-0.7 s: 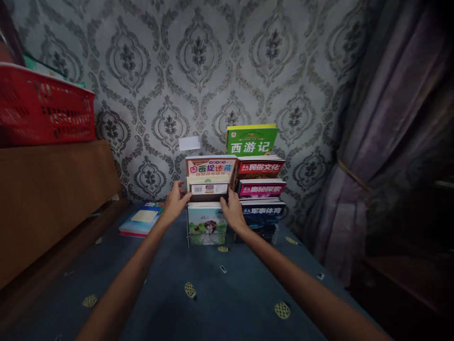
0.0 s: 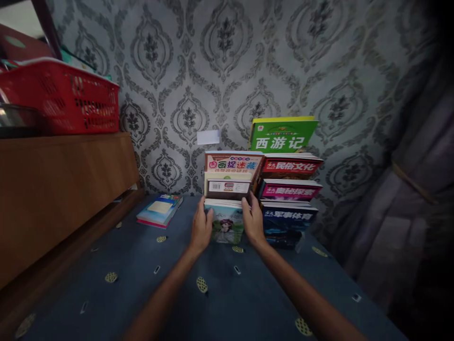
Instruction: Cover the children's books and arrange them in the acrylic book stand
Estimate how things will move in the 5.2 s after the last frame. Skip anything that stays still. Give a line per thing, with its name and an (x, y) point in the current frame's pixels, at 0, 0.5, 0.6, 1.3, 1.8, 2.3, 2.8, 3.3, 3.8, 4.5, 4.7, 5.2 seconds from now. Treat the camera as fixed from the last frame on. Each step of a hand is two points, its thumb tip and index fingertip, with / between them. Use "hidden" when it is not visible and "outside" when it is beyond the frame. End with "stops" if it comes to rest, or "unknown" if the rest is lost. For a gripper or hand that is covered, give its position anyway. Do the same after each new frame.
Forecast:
left hand: (211, 209)/(206, 196) (211, 211)/(205, 196) (210, 212)/(203, 197) (210, 217)/(207, 204) (210, 205)/(208, 192) (219, 200)/(218, 188) (221, 203)/(220, 190) (239, 205)/(240, 193) (231, 194)/(235, 187) (213, 191)/(210, 177) (213, 191)/(210, 178) (214, 180)/(216, 172)
right hand: (244, 199)/(246, 189) (245, 200)/(244, 193) (246, 201)/(244, 194) (237, 217)/(241, 209) (242, 211)/(247, 197) (245, 209)/(247, 196) (246, 209)/(249, 196) (269, 203)/(263, 192) (270, 201)/(264, 191) (246, 202)/(243, 193) (245, 202)/(243, 194) (244, 204)/(246, 192)

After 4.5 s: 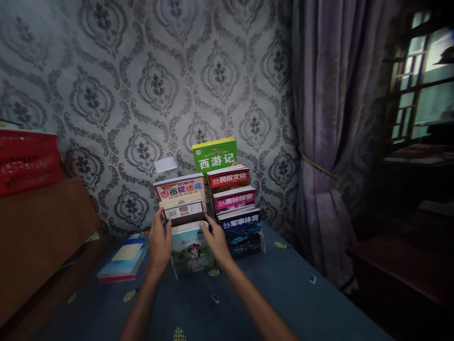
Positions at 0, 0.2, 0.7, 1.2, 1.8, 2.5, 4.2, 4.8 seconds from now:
cream and green 三国演义 book: (181, 202) (181, 202) (181, 202) (183, 197) (183, 196) hidden (181, 194) (160, 170)
left hand: (169, 220)/(164, 207) (168, 219)/(164, 207) (166, 209)/(168, 200) (182, 198)/(178, 203) (180, 183)/(172, 190) unknown

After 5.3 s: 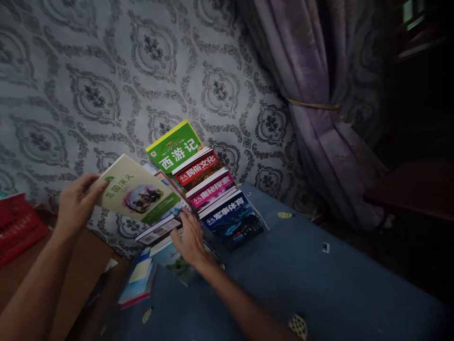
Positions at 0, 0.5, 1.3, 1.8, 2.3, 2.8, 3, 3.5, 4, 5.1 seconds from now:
cream and green 三国演义 book: (138, 193) (156, 202) (150, 194) (140, 194) (135, 201) (148, 174) (164, 175) (184, 169) (189, 169) (192, 163)
dark brown book with barcode label: (160, 232) (160, 234) (162, 232) (162, 233) (163, 232) (163, 232) (162, 234) (171, 229) (173, 228) (163, 232)
left hand: (106, 183)/(106, 182) (137, 187)/(136, 189) (128, 177)/(131, 180) (118, 174)/(121, 178) (107, 188)/(112, 190) (114, 159)/(120, 161) (139, 160)/(143, 162) (163, 151)/(164, 153) (171, 150)/(172, 151) (173, 169)/(171, 152)
right hand: (176, 229)/(175, 215) (177, 228)/(175, 216) (178, 227)/(176, 215) (178, 227)/(177, 214) (178, 226)/(178, 213) (178, 227)/(178, 212) (178, 227)/(178, 212) (178, 228)/(180, 212) (176, 228)/(176, 214) (208, 171)/(210, 161)

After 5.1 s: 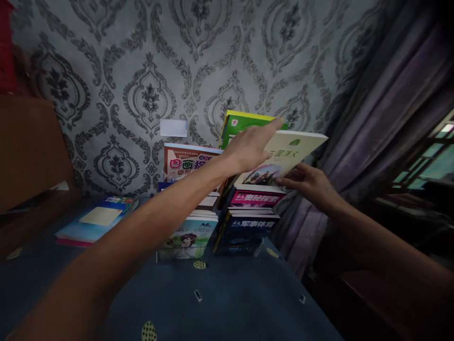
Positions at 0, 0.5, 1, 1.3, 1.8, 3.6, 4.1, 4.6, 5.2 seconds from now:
cream and green 三国演义 book: (277, 160) (284, 161) (273, 160) (288, 158) (334, 147) (227, 154) (218, 158) (202, 165) (196, 168)
left hand: (265, 152)/(281, 134) (271, 154)/(290, 140) (261, 147)/(266, 135) (262, 144)/(262, 123) (197, 153)/(189, 146) (176, 144)/(173, 146) (182, 148)/(174, 148) (185, 143)/(182, 137) (168, 144)/(174, 134)

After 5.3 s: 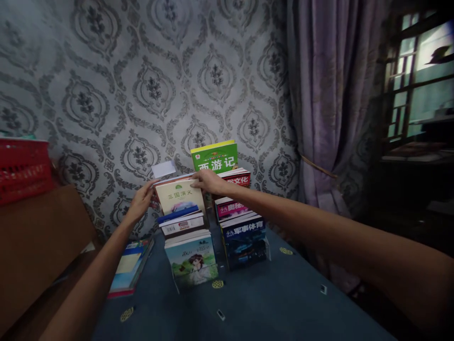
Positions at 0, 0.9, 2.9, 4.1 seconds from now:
left hand: (155, 189)/(159, 181) (162, 199)/(162, 195) (154, 228)/(161, 226) (167, 231)/(165, 218)

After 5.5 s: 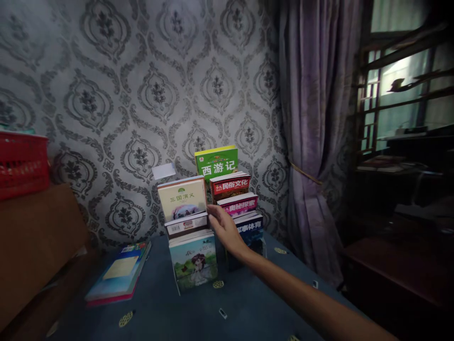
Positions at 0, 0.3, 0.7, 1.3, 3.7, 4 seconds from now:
right hand: (209, 215)/(205, 207) (202, 195)/(199, 189) (192, 193)/(196, 189) (187, 184)/(188, 177) (196, 198)/(193, 204) (198, 197)/(192, 202)

